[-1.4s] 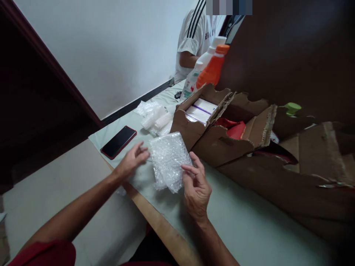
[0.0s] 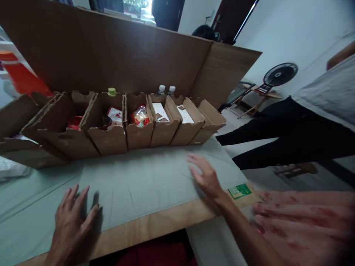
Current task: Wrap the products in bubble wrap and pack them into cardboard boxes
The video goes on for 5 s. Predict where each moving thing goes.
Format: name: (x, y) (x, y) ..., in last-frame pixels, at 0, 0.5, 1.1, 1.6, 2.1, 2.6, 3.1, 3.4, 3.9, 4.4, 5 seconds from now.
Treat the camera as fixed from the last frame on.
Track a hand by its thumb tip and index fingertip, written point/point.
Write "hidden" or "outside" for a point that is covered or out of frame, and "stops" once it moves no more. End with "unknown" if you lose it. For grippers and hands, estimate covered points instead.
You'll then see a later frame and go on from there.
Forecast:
long bubble wrap strip: hidden hidden hidden hidden hidden hidden outside outside outside outside (142, 200)
cardboard box with red and pink packets: (209, 122) (211, 131) (195, 155) (184, 150) (182, 143) stops
left hand: (94, 208)/(88, 185) (104, 211)/(103, 200) (148, 198)/(150, 183) (166, 176)/(161, 158) (159, 171)/(153, 152) (84, 216)/(91, 204) outside outside outside outside (78, 204)/(76, 206)
right hand: (192, 165)/(185, 159) (215, 137)/(214, 138) (235, 135)/(227, 132) (211, 157)/(201, 155) (200, 162)/(196, 158) (130, 212)/(124, 208) (124, 211)/(120, 210) (125, 210)/(120, 210) (113, 204)/(108, 184) (130, 248)/(103, 197) (177, 186)/(173, 180)

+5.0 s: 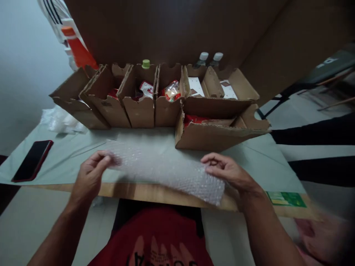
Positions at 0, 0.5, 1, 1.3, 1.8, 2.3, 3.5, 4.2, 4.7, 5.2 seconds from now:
long bubble wrap strip: (164, 170) (166, 165) (180, 167) (173, 166) (164, 178) (150, 167) (142, 158) (145, 159) (158, 180) (293, 110)
left hand: (114, 157)/(113, 158) (140, 160)/(144, 155) (146, 162)/(151, 160) (138, 157)/(136, 152) (128, 142)/(133, 140) (144, 203)/(150, 172) (139, 170)/(138, 160) (134, 175)/(133, 167) (157, 181)/(155, 178) (190, 137)/(199, 136)
right hand: (202, 168)/(198, 162) (182, 165)/(176, 163) (226, 165)/(223, 162) (209, 160)/(210, 157) (189, 189)/(194, 167) (166, 189)/(159, 190) (153, 174)/(148, 171) (151, 165)/(147, 161) (169, 183)/(167, 175) (308, 115)/(314, 99)

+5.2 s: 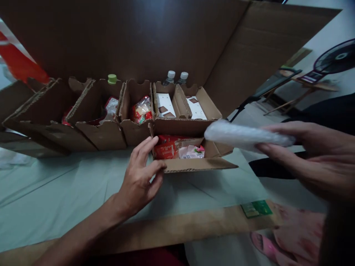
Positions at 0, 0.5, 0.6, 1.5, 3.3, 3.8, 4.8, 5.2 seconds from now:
long bubble wrap strip: (247, 137) (163, 152) hidden hidden hidden hidden hidden hidden
cardboard box with red and pink packets: (190, 149) (190, 151) (189, 149) (187, 148) (240, 167) (236, 131) (235, 122) (235, 122)
cardboard box with white carton: (201, 104) (201, 104) (201, 104) (201, 104) (201, 104) (201, 104) (201, 104) (198, 126)
left hand: (157, 164)/(166, 163) (156, 169)/(166, 168) (156, 169)/(166, 168) (166, 173)/(156, 148) (237, 260)/(221, 198) (150, 206)/(156, 195) (129, 206)/(134, 197) (127, 215)/(133, 205)
right hand: (259, 144)/(262, 128) (170, 148)/(171, 152) (161, 150)/(160, 155) (200, 163)/(202, 154) (272, 190)/(254, 175) (231, 154)/(235, 148) (214, 130)/(215, 113) (204, 142)/(198, 141)

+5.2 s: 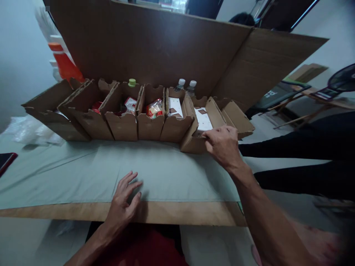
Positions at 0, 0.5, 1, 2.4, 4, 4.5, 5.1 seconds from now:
cardboard box with white carton: (203, 126) (204, 169) (195, 168) (190, 165) (218, 147) (211, 147) (196, 143)
left hand: (137, 191)/(142, 184) (152, 212)/(161, 204) (174, 132)/(181, 118) (161, 191)/(151, 165) (179, 163)/(172, 146) (183, 171)/(179, 150) (149, 170)/(149, 152)
right hand: (207, 139)/(201, 138) (212, 217)/(200, 200) (208, 168)/(209, 155) (217, 141)/(222, 137) (201, 146)/(193, 140) (260, 157)/(258, 152) unknown

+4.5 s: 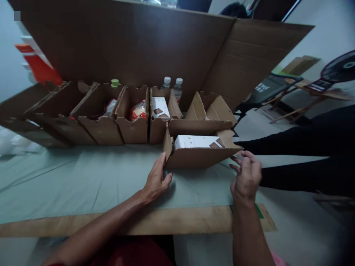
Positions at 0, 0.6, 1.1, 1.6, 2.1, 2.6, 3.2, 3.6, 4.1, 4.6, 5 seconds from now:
bubble wrap strip: hidden hidden (18, 135) (40, 162) (84, 179) (106, 182) (119, 187) (130, 188) (126, 186) (122, 175) (128, 182)
left hand: (170, 174)/(166, 152) (132, 176)/(132, 156) (17, 140)/(14, 135) (30, 179)/(26, 175) (77, 202)/(82, 197) (77, 175)/(77, 176) (77, 191)/(80, 181) (102, 179)/(110, 178) (98, 178)/(100, 169) (86, 173)/(91, 168) (91, 192)/(101, 185)

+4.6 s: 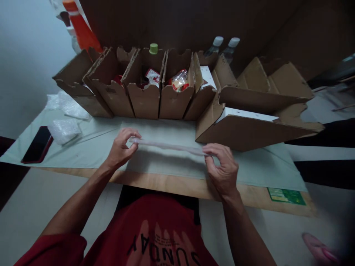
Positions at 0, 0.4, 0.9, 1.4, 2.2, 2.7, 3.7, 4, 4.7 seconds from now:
bubble wrap strip: (169, 146) (169, 154) (175, 156) (170, 156) (162, 153) (162, 152) (159, 158) (158, 157) (171, 167)
left hand: (136, 141)/(139, 138) (138, 158)/(146, 154) (152, 165)/(156, 159) (150, 143)/(154, 146) (159, 183)/(165, 178) (150, 164)/(151, 157) (153, 169)/(156, 160) (150, 156)/(150, 148) (166, 172)/(166, 171)
right hand: (206, 153)/(201, 153) (193, 165)/(188, 160) (204, 171)/(198, 160) (185, 185)/(181, 183) (174, 174)/(170, 178) (171, 163)/(171, 149) (166, 166)/(160, 162) (162, 166)/(158, 158) (176, 178)/(174, 151)

